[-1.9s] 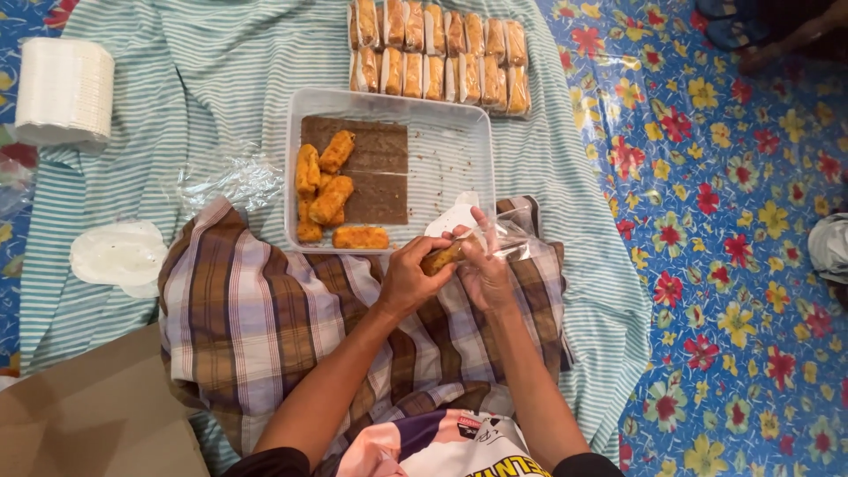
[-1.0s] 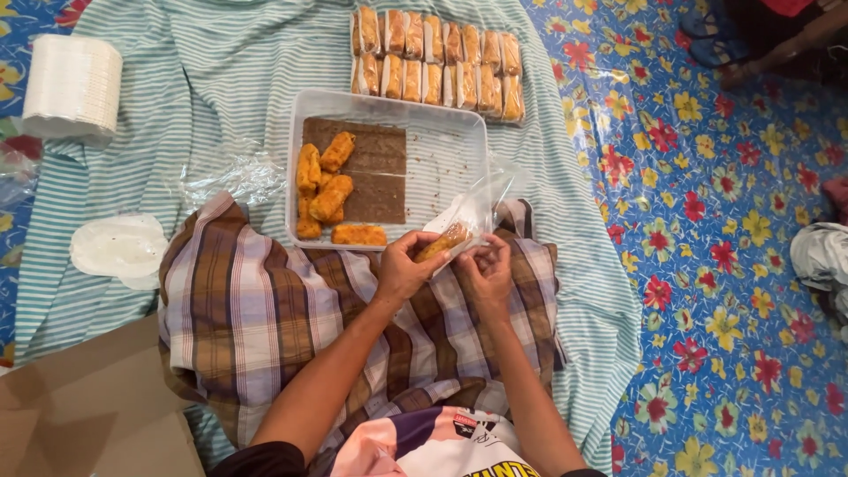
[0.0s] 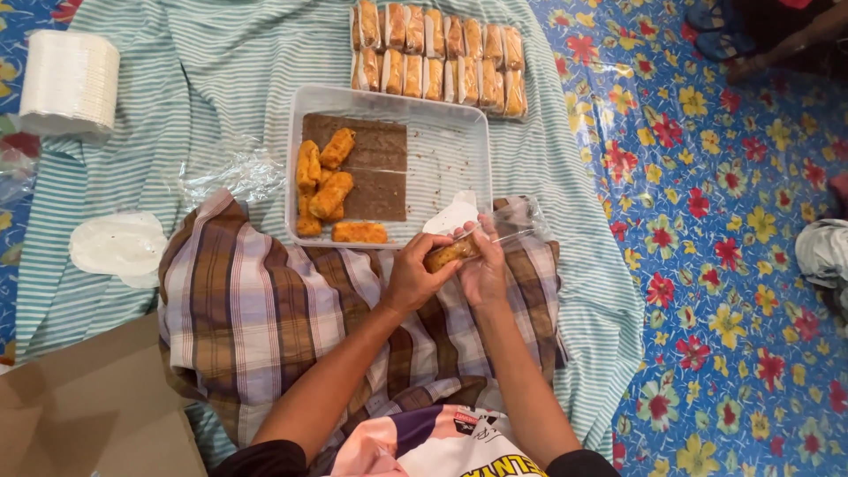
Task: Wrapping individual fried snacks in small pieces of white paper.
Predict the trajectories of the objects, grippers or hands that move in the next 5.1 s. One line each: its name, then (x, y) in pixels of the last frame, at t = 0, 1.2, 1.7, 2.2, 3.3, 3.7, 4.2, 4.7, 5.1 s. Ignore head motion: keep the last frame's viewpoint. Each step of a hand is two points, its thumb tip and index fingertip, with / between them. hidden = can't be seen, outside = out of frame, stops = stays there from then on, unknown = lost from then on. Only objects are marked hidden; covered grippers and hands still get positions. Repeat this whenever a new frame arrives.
fried snack on white paper liner: (450, 253) (476, 242) (473, 240) (473, 229) (476, 233) (470, 225) (469, 225) (480, 223) (462, 266)
small clear plastic bag: (496, 232) (486, 231) (482, 233) (475, 229) (476, 234) (468, 232) (466, 234) (472, 244) (469, 276)
left hand: (459, 262)/(450, 240) (460, 268)/(460, 244) (454, 259)/(451, 246) (449, 249)/(444, 234) (456, 257)/(456, 239) (449, 250)/(440, 243) (439, 243)/(426, 254) (457, 272)/(447, 271) (451, 249)/(442, 223)
right hand: (475, 232)/(481, 216) (476, 229)/(479, 209) (462, 237)/(468, 213) (445, 247)/(452, 223) (484, 218)/(477, 196) (450, 234)/(463, 204) (437, 241)/(449, 221) (458, 247)/(466, 214) (459, 302)/(445, 274)

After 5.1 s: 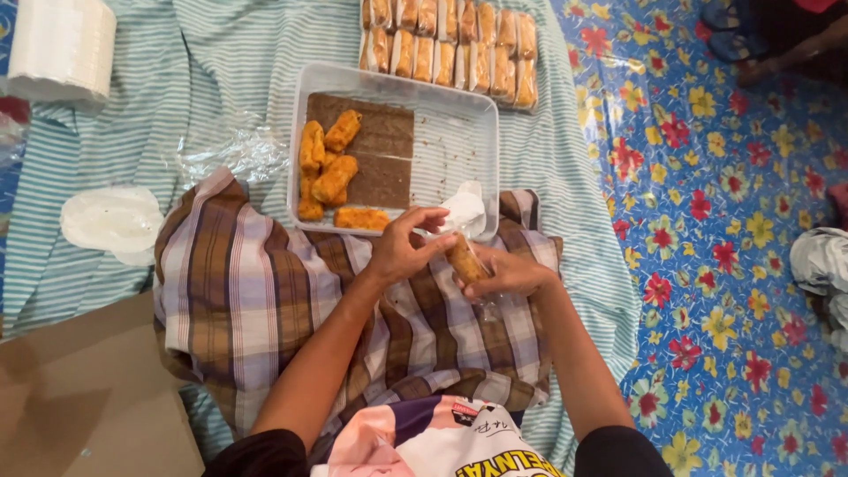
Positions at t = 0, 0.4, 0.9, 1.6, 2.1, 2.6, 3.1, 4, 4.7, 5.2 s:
fried snack on white paper liner: (465, 260) (461, 265) (442, 234) (437, 236) (458, 258) (460, 267) (456, 270) (460, 260) (450, 249) (458, 267)
small clear plastic bag: (472, 270) (471, 271) (465, 237) (459, 238) (466, 261) (467, 270) (465, 275) (470, 271) (463, 263) (461, 272)
left hand: (455, 242)/(447, 214) (447, 238)/(446, 238) (418, 210)/(420, 213) (413, 208)/(417, 214) (445, 234)/(447, 238) (443, 240)/(438, 247) (432, 248)/(437, 231) (457, 274)/(469, 231) (446, 259)/(446, 234) (458, 276)/(463, 249)
right hand: (461, 296)/(447, 266) (473, 298)/(453, 272) (530, 225)/(533, 219) (524, 240)/(521, 247) (481, 260)/(488, 254) (481, 263)/(494, 278) (476, 270)/(491, 283) (479, 261)/(477, 267) (485, 266)/(471, 285) (476, 274)/(472, 233)

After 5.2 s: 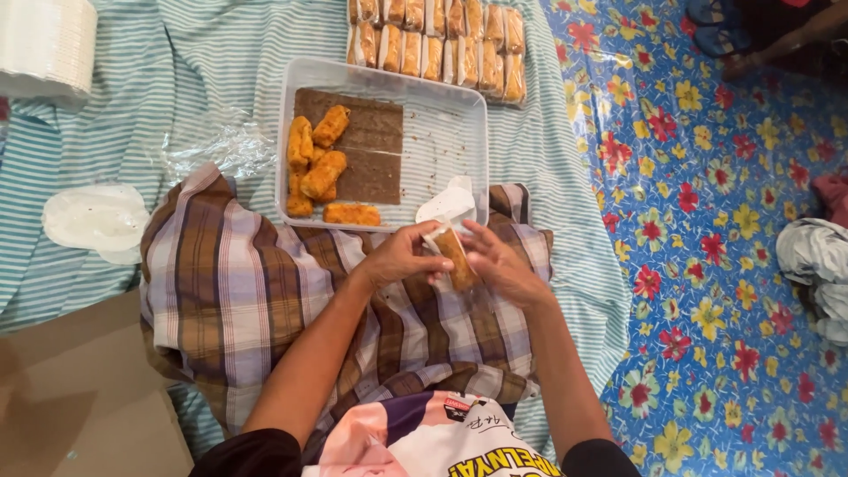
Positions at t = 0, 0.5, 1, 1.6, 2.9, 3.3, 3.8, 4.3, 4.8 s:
fried snack on white paper liner: (452, 257) (446, 261) (487, 218) (499, 213) (498, 213) (496, 212) (490, 217) stops
small clear plastic bag: (454, 262) (446, 264) (473, 229) (482, 219) (482, 219) (478, 219) (482, 220) stops
left hand: (451, 266)/(456, 239) (441, 230)/(440, 229) (436, 213)/(436, 204) (465, 247)/(455, 228) (466, 250)/(455, 237) (464, 240)/(448, 214) (459, 235)/(454, 225) (459, 237)/(455, 235) (462, 240)/(459, 241)
right hand: (470, 263)/(465, 224) (429, 294)/(428, 264) (498, 210)/(480, 199) (512, 218)/(501, 201) (474, 242)/(507, 199) (468, 241)/(507, 200) (460, 243)/(501, 203) (457, 245)/(498, 210) (464, 241)/(498, 212)

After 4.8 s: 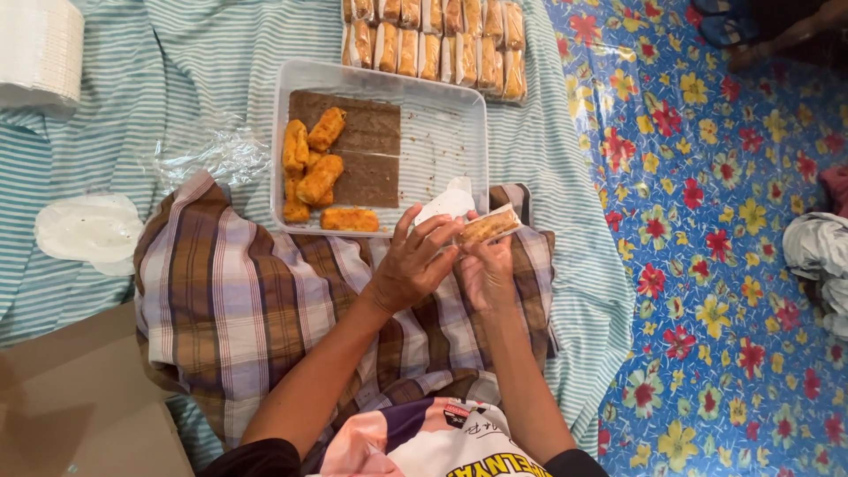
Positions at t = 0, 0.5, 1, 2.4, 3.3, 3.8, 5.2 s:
fried snack on white paper liner: (486, 228) (496, 222) (499, 221) (496, 222) (500, 222) (486, 232) (456, 253)
small clear plastic bag: (484, 229) (488, 225) (487, 228) (491, 225) (496, 226) (484, 233) (456, 253)
left hand: (459, 249)/(456, 250) (456, 247)/(453, 241) (452, 239)/(445, 239) (464, 248)/(456, 257) (462, 260)/(457, 242) (461, 266)/(460, 258) (448, 246)/(436, 253)
right hand: (461, 247)/(497, 217) (465, 242)/(504, 209) (466, 244)/(507, 210) (458, 241)/(500, 213) (462, 247)/(497, 212) (499, 223)/(484, 216) (458, 246)/(452, 229)

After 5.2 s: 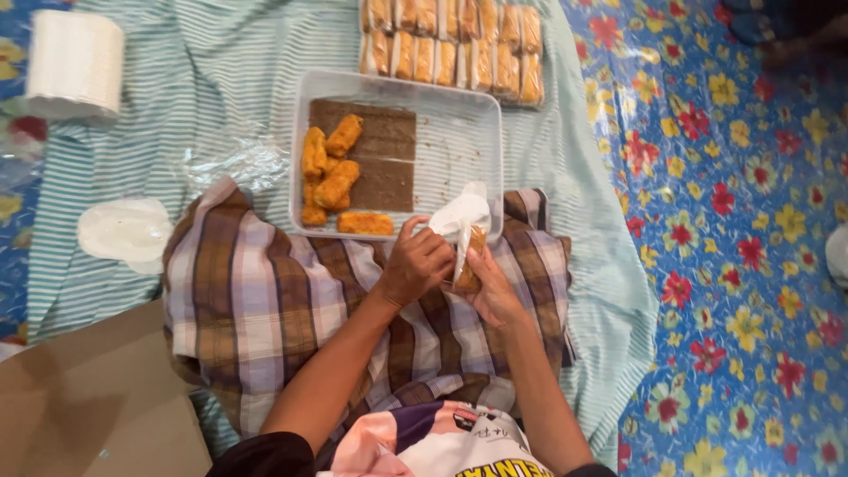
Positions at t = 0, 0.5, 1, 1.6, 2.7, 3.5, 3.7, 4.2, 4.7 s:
fried snack on white paper liner: (468, 258) (465, 260) (460, 263) (447, 266) (443, 273) (441, 274) (442, 276) (441, 276) (437, 282)
small clear plastic bag: (468, 258) (465, 260) (460, 263) (447, 266) (443, 273) (441, 274) (442, 276) (441, 276) (437, 282)
left hand: (459, 252)/(447, 258) (455, 253)/(444, 256) (433, 234)/(415, 239) (440, 256)/(437, 235) (430, 241)/(428, 239) (427, 231)/(426, 225) (440, 254)/(436, 245) (430, 245)/(438, 245) (432, 250)/(440, 240)
right hand: (470, 252)/(464, 235) (466, 252)/(459, 236) (463, 259)/(452, 242) (440, 300)/(436, 246) (439, 311)/(430, 255) (438, 313)/(430, 261) (438, 314)/(429, 258) (438, 314)/(426, 258) (443, 323)/(421, 269)

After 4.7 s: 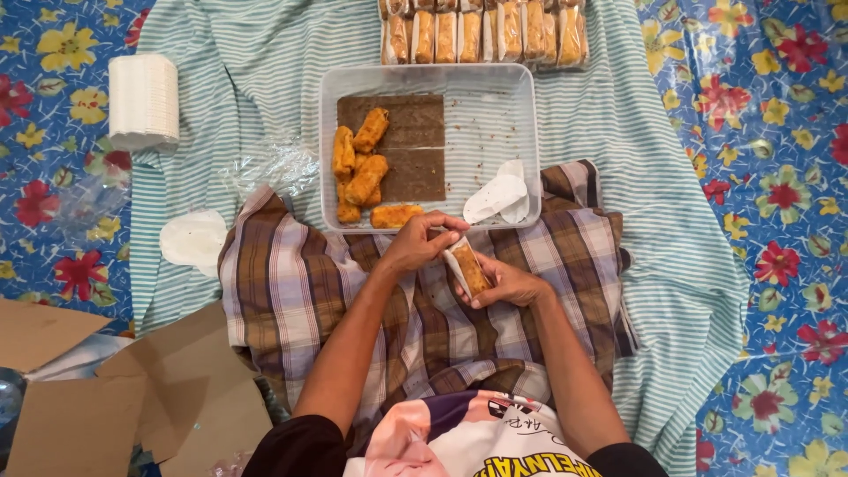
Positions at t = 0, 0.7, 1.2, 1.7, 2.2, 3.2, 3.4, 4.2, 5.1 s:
fried snack on white paper liner: (466, 268) (467, 272) (475, 257) (474, 256) (474, 251) (468, 263) (465, 260) stops
small clear plastic bag: (466, 268) (467, 272) (475, 257) (474, 256) (474, 251) (468, 263) (465, 260) stops
left hand: (458, 235)/(467, 224) (460, 235)/(462, 233) (453, 229)/(463, 220) (455, 224)/(456, 222) (461, 228)/(459, 218) (465, 238)/(455, 215) (471, 250)/(462, 218) (448, 209)/(444, 215) (454, 218)/(443, 226)
right hand: (475, 310)/(451, 255) (473, 314)/(450, 264) (474, 297)/(463, 246) (469, 295)/(460, 244) (467, 289)/(461, 232) (463, 295)/(454, 244) (461, 298)/(453, 246) (462, 298)/(454, 242) (458, 302)/(448, 248)

